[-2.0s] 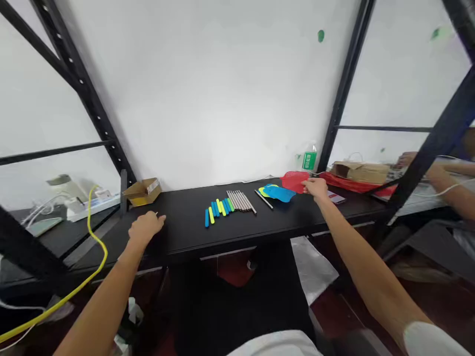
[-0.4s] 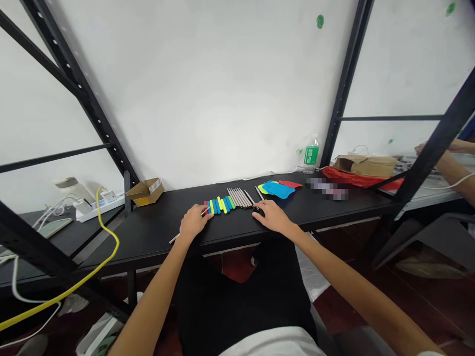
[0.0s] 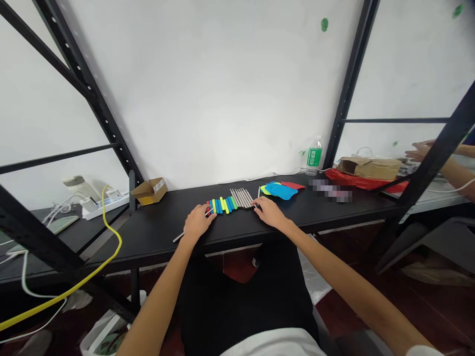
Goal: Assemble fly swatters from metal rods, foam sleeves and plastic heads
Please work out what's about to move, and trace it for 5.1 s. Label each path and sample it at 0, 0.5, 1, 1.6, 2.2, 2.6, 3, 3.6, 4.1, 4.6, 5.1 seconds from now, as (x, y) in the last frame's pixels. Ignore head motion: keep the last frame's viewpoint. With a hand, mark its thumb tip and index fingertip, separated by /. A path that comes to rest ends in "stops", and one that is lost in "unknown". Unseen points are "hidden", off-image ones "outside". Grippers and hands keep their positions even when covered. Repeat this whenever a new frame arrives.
gray metal rod: (192, 226) (192, 224) (194, 217) (195, 216) (188, 223) (192, 219) (205, 206) (260, 196) (256, 196) stops
left hand: (215, 213)/(210, 207) (209, 213)/(210, 204) (199, 211)/(202, 203) (193, 222)/(191, 220) (204, 222)/(198, 224) (199, 224)/(197, 225) (206, 214)/(207, 212) (264, 202)/(263, 197) (263, 207)/(260, 205) (251, 229)/(252, 218) (246, 246)/(250, 228)
right hand: (256, 208)/(251, 205) (252, 208)/(248, 203) (252, 208)/(250, 207) (256, 206)/(252, 201) (256, 207)/(250, 200) (256, 207)/(253, 201) (255, 205)/(253, 198) (266, 198)/(258, 195) (263, 199)/(254, 195) (257, 204)/(251, 197) (257, 208)/(253, 197)

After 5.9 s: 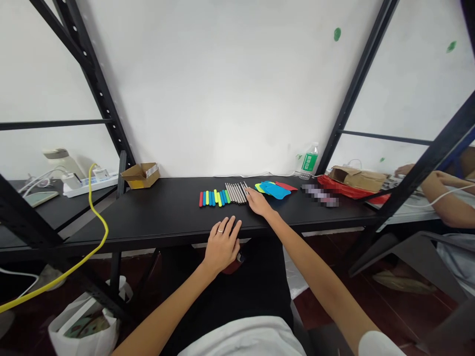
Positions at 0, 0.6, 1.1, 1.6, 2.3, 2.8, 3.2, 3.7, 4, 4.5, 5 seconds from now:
left hand: (237, 238)/(242, 222) (238, 239)/(242, 222) (238, 239)/(242, 221) (238, 240)/(242, 222) (230, 241)/(242, 229) (203, 211)/(209, 207) (205, 210)/(209, 210) (205, 213)/(209, 213) stops

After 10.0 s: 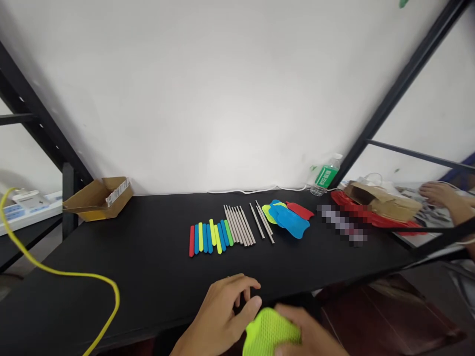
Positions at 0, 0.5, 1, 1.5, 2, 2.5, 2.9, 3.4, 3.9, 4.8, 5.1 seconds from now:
red foam sleeve: (191, 241) (191, 241) (191, 241) (191, 241) (191, 241) (191, 241) (191, 241) (190, 241) (186, 244) (216, 276) (216, 275)
gray metal rod: (265, 223) (265, 223) (265, 223) (265, 223) (265, 223) (265, 223) (264, 225) (267, 226) (296, 238) (296, 264) (285, 260)
left hand: (257, 299)/(262, 295) (243, 270)/(243, 261) (246, 277)/(247, 273) (247, 278)/(248, 273) (249, 281)/(250, 276) (239, 292)/(243, 288) (191, 263)/(186, 254) (192, 262)/(186, 258) (177, 267)/(177, 265) (198, 297)/(201, 285) (197, 297)/(203, 284)

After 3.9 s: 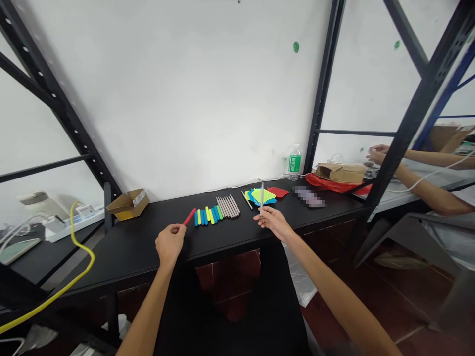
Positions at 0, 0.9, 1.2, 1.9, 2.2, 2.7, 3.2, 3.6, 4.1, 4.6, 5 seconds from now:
red foam sleeve: (189, 219) (211, 236) (211, 235) (211, 237) (212, 236) (210, 237) (212, 237) (213, 238) (212, 237) (210, 237) (208, 236)
gray metal rod: (262, 201) (264, 218) (257, 217) (249, 221) (244, 223) (242, 224) stops
left hand: (183, 228)/(183, 229) (197, 241)/(199, 238) (196, 241)/(201, 237) (196, 241)/(200, 238) (198, 241)/(200, 237) (200, 240)/(201, 241) (199, 240)/(201, 240) (199, 240)/(202, 241) (199, 240)/(201, 240) stops

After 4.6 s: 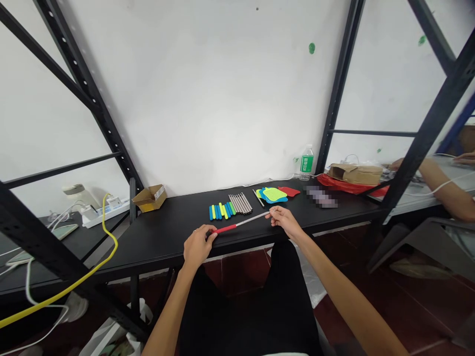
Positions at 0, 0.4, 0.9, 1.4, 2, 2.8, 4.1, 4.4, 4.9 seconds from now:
right hand: (269, 210)/(270, 213) (269, 211)/(269, 213) (268, 211)/(272, 221) (267, 214)/(266, 216) (266, 215)/(266, 217) stops

